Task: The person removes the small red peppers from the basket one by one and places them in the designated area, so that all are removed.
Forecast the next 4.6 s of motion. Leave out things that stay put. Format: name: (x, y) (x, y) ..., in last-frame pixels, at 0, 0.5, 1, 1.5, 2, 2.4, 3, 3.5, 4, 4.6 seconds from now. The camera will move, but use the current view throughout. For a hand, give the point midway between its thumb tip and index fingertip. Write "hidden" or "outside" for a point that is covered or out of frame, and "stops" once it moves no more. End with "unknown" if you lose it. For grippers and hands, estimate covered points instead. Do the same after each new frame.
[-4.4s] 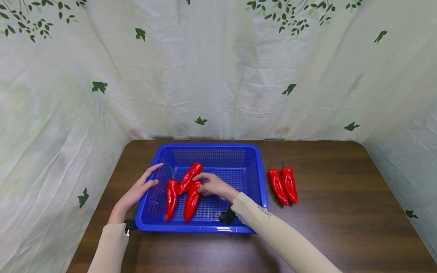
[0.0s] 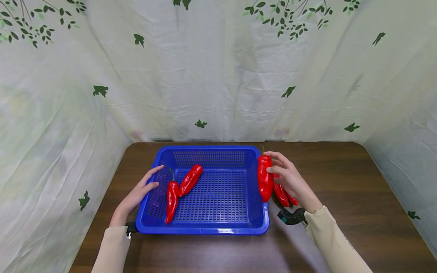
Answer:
red pepper: (266, 178) (276, 180) (285, 183) (299, 183) (304, 183) (305, 185) stops
right hand: (260, 161) (271, 162) (280, 165) (292, 164) (298, 166) (300, 168) (298, 169) (296, 170) (297, 170) (304, 164)

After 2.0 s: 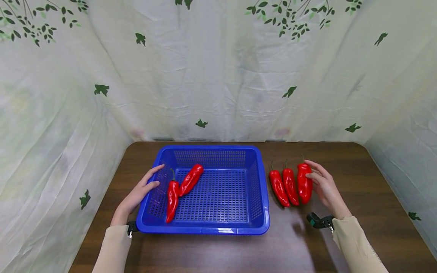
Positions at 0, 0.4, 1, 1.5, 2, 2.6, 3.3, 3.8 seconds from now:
right hand: (299, 166) (301, 168) (299, 169) (296, 171) (297, 170) (305, 165) (286, 158) (267, 158)

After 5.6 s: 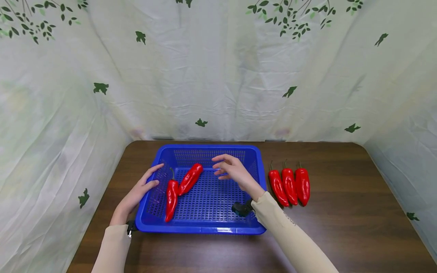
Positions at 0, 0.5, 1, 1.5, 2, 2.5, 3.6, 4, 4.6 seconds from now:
red pepper: (190, 177) (190, 177) (190, 177) (190, 177) (189, 179) (193, 185) (205, 187) (205, 183) (211, 178)
right hand: (209, 162) (203, 165) (198, 166) (192, 171) (187, 172) (185, 172) (192, 182) (193, 176) (200, 169)

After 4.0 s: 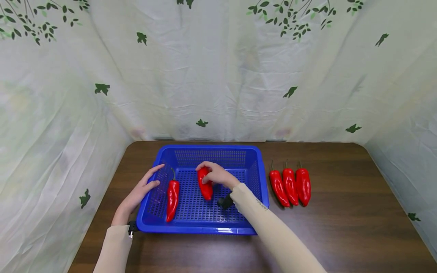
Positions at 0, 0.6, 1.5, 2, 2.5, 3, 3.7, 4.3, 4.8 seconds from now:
red pepper: (206, 184) (212, 178) (220, 175) (230, 175) (241, 176) (250, 175) (266, 176) (282, 181) (294, 181)
right hand: (194, 176) (201, 169) (210, 163) (219, 162) (231, 162) (241, 161) (257, 161) (275, 166) (287, 166)

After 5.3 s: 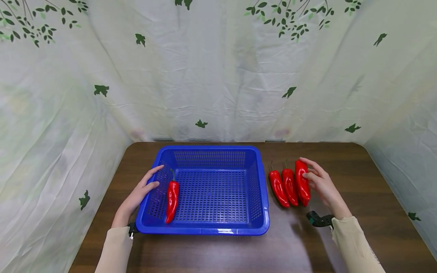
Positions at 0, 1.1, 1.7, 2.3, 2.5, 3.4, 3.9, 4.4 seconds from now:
red pepper: (302, 180) (316, 183) (318, 185) stops
right hand: (295, 164) (311, 167) (312, 170) (308, 172) (308, 173) (312, 172) (313, 166) (292, 163)

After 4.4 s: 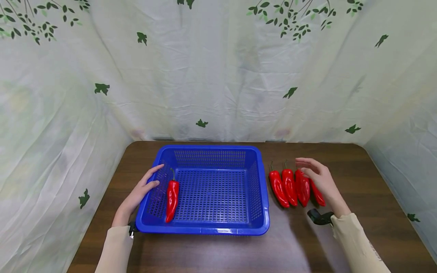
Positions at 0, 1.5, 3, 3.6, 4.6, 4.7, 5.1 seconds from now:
right hand: (293, 163) (239, 169) (199, 177) (188, 176) (178, 184) (177, 184) (172, 186)

